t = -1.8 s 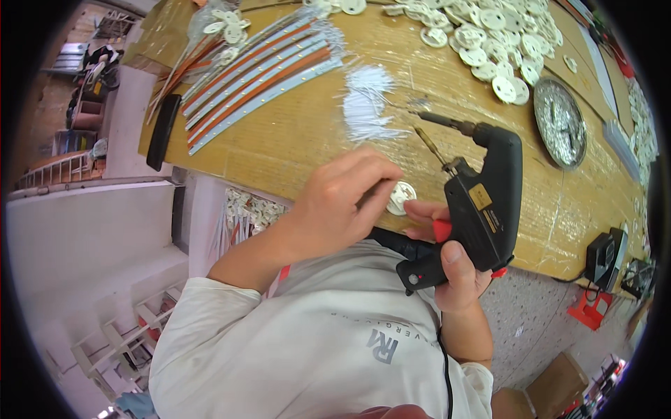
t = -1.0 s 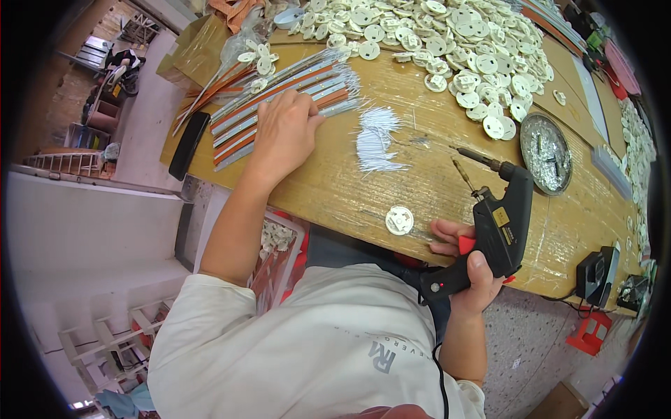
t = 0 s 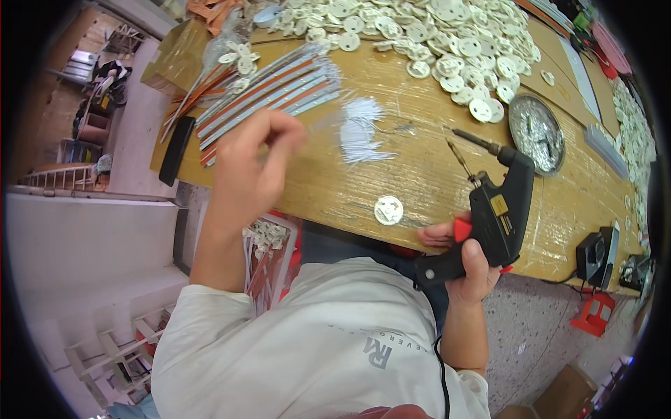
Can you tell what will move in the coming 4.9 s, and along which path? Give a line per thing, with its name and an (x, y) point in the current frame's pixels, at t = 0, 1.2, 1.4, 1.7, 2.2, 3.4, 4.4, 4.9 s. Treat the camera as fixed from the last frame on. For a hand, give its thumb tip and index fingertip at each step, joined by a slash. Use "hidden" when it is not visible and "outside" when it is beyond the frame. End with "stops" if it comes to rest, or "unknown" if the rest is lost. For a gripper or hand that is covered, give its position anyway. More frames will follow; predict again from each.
black soldering gun: (501, 213) (480, 266) (474, 270) (469, 275) (467, 275) (483, 233) (476, 200) (460, 201)
thin LED strip: (275, 141) (356, 244) (360, 236) (362, 236) hidden (354, 245) (353, 236) (355, 248)
left hand: (290, 131)/(290, 130) (380, 228)/(380, 226) stops
right hand: (472, 246)/(460, 209) (457, 301)/(461, 288) (457, 305)/(461, 287) (455, 309)/(459, 286) (453, 311)/(457, 286) (418, 271)/(434, 232) (429, 235)/(437, 209) (424, 241)/(427, 210)

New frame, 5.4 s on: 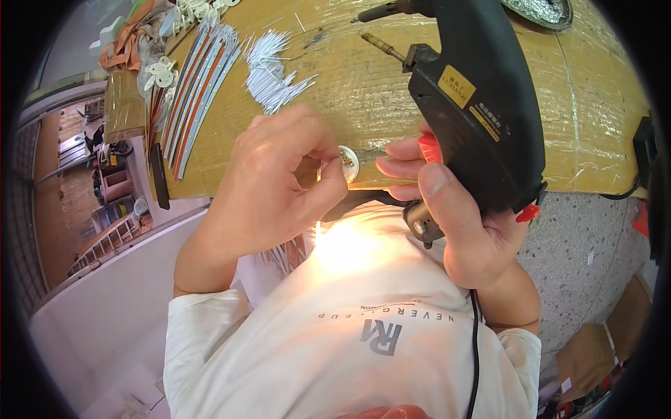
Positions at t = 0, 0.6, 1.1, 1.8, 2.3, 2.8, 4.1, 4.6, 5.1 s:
black soldering gun: (475, 100) (464, 99) (451, 100) (467, 179) (448, 198) (444, 199) (468, 190) (483, 163) (474, 161)
white round plastic disc: (346, 164) (341, 168) (341, 169) (340, 170) (341, 169) (342, 168) (343, 168) (364, 185) (376, 196)
left hand: (326, 167)/(320, 162) (320, 167)/(316, 160) (320, 169)/(315, 159) (325, 171)/(321, 167) (324, 171)/(322, 168) (323, 170)/(322, 167) (327, 171)/(323, 169) (344, 193)/(343, 184) (358, 205)/(359, 195)
right hand: (433, 173)/(425, 120) (428, 176)/(419, 131) (422, 176)/(409, 150) (447, 246)/(458, 245) (443, 262)/(453, 257) (441, 262)/(451, 257) (453, 256)/(453, 246) (421, 235)/(424, 179) (382, 232)/(398, 163)

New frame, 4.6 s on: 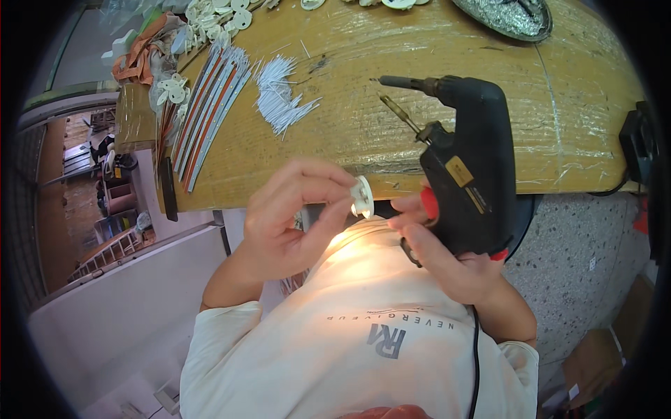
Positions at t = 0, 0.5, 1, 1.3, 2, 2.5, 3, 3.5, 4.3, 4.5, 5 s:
black soldering gun: (470, 173) (460, 171) (526, 123) (552, 67) (536, 67) (528, 74) (522, 73) (522, 84) (524, 90) stops
white round plastic disc: (363, 197) (374, 206) (241, 189) (246, 239) hidden hidden hidden hidden hidden hidden hidden
thin LED strip: (326, 233) (325, 234) (233, 263) (247, 267) hidden hidden hidden hidden hidden hidden hidden
white round plastic disc: hidden hidden hidden hidden hidden hidden outside (322, 158) stops
left hand: (345, 204)/(344, 195) (358, 215)/(359, 206) (233, 200)/(230, 199) (246, 246)/(244, 245) (273, 234)/(271, 224) (241, 65)/(238, 57) (333, 7)/(307, 10) (324, 180)/(319, 144) (313, 120)/(305, 105) (313, 116)/(309, 107) (297, 106)/(289, 103)
right hand: (416, 242)/(417, 190) (380, 239)/(393, 176) (444, 193)/(446, 128) (528, 119)/(495, 78) (519, 123)/(486, 80) (510, 124)/(481, 83) (499, 118)/(475, 81) (496, 133)/(471, 91) (496, 141)/(475, 97) stops

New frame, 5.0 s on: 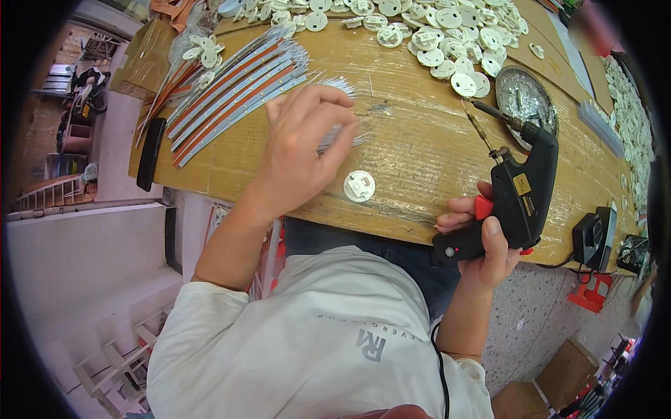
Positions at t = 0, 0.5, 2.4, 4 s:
black soldering gun: (524, 192) (514, 211) (458, 216) (453, 209)
left hand: (353, 133)/(351, 127) (343, 193)/(341, 188) (345, 191)/(343, 189) unknown
right hand: (494, 219)/(484, 181) (484, 250)/(476, 201) (442, 257)/(447, 248) (440, 255)/(447, 228)

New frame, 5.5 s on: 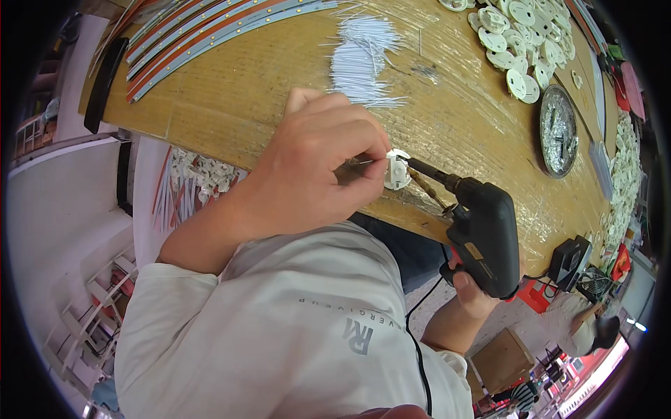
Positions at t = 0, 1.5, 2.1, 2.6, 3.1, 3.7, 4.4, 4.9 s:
black soldering gun: (484, 233) (502, 233) (534, 226) (498, 196) (513, 198) (537, 216) (529, 213) (527, 210)
left hand: (374, 159)/(374, 162) (373, 160)/(374, 161) (371, 161)/(375, 156) (373, 169)/(383, 159) (393, 167)/(399, 159) (386, 164)/(386, 164) stops
right hand: (462, 274)/(463, 248) (467, 280)/(504, 209) (495, 261)/(487, 209) (444, 237)/(441, 177) (459, 233)/(454, 171) (506, 236)/(494, 190) (492, 237)/(484, 191) (489, 234)/(481, 190)

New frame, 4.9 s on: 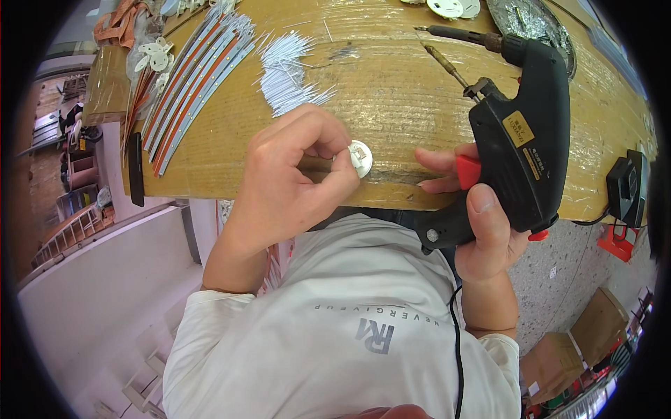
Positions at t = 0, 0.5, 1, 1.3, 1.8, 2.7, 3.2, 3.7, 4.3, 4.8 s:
black soldering gun: (522, 137) (521, 137) (521, 137) (520, 138) (512, 162) (474, 188) (474, 188) (480, 185) (493, 187) (488, 175)
right hand: (475, 184)/(461, 138) (475, 187)/(461, 141) (474, 186)/(461, 141) (473, 189)/(458, 143) (490, 229)/(474, 166) (457, 253)/(458, 203) (459, 254)/(458, 205) (461, 252)/(459, 203) (470, 245)/(466, 205) (459, 243)/(463, 182)

